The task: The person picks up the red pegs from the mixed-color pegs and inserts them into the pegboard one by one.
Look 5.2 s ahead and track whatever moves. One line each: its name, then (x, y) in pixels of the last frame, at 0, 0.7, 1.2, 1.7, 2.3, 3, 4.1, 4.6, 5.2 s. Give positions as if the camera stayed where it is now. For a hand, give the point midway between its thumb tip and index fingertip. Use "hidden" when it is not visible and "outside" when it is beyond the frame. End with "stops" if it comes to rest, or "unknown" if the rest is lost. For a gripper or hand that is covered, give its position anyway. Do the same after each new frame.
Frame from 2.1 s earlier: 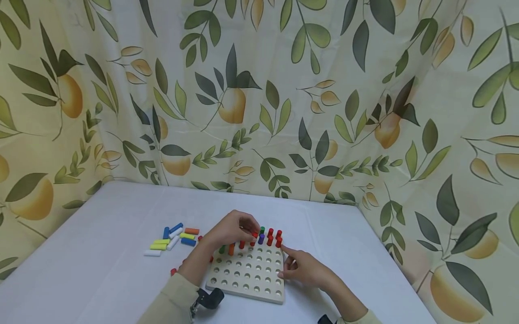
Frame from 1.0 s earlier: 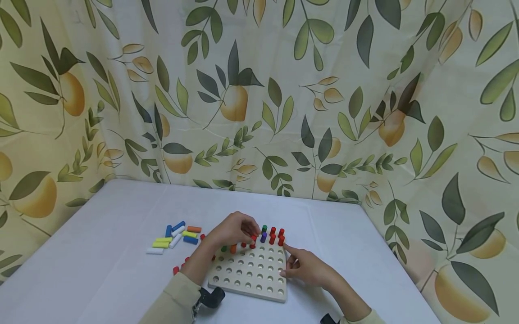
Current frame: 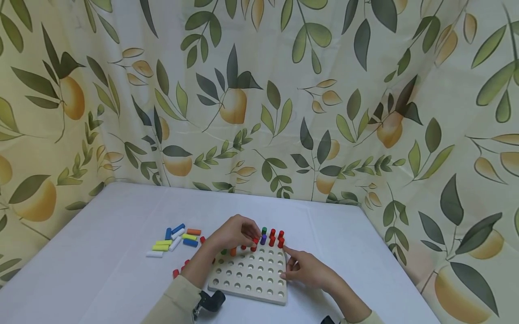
left hand: (267, 240) (266, 240) (266, 240) (265, 236) (238, 232) (218, 239) (210, 242) (211, 246) (212, 248)

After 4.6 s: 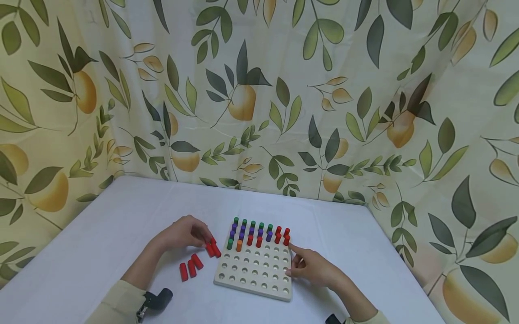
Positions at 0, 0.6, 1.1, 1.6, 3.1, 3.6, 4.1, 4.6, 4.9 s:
red peg: (210, 250) (210, 250) (208, 249) (207, 245) (226, 228) (241, 225) (254, 229) (267, 230) (273, 231)
left hand: (218, 242) (218, 244) (218, 244) (220, 244) (239, 232) (253, 228) (267, 231) (280, 233) (286, 235)

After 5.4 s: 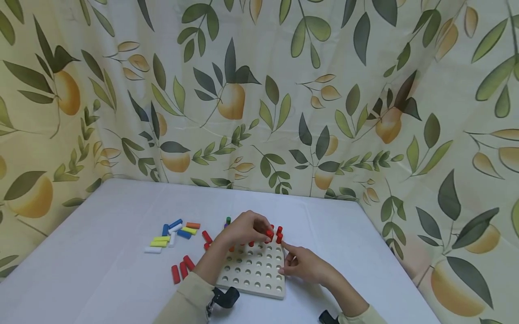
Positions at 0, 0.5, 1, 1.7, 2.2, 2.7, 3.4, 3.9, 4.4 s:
red peg: (268, 233) (268, 235) (267, 237) (262, 239) stops

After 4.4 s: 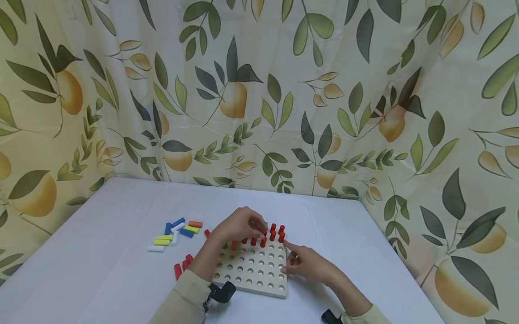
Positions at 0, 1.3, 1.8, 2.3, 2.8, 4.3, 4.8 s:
left hand: (274, 234) (239, 224) (223, 223) (222, 226) (219, 231) stops

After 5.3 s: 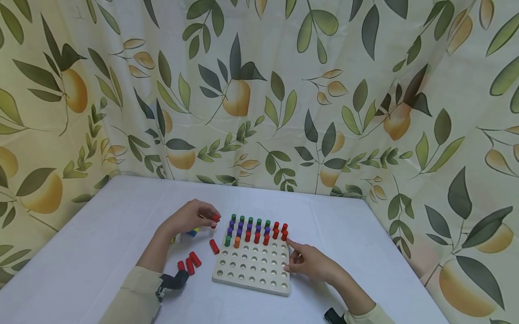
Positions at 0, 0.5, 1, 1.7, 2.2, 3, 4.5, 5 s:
red peg: (216, 218) (222, 216) (231, 215) (246, 217) (264, 220) (281, 226) (277, 234) (277, 236)
left hand: (227, 220) (234, 219) (243, 219) (259, 220) (275, 224) (292, 229) (288, 238) (289, 240)

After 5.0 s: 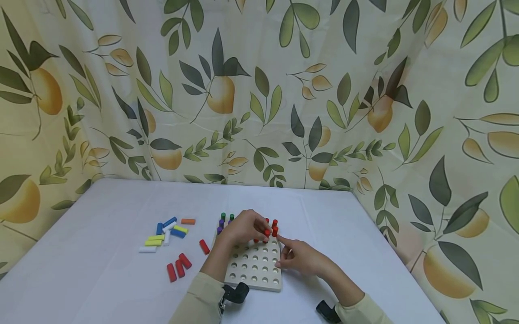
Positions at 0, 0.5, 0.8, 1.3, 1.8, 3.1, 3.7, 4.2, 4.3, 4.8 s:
left hand: (278, 236) (278, 237) (278, 237) (277, 237) (278, 233) (248, 223) (225, 226) (214, 233) stops

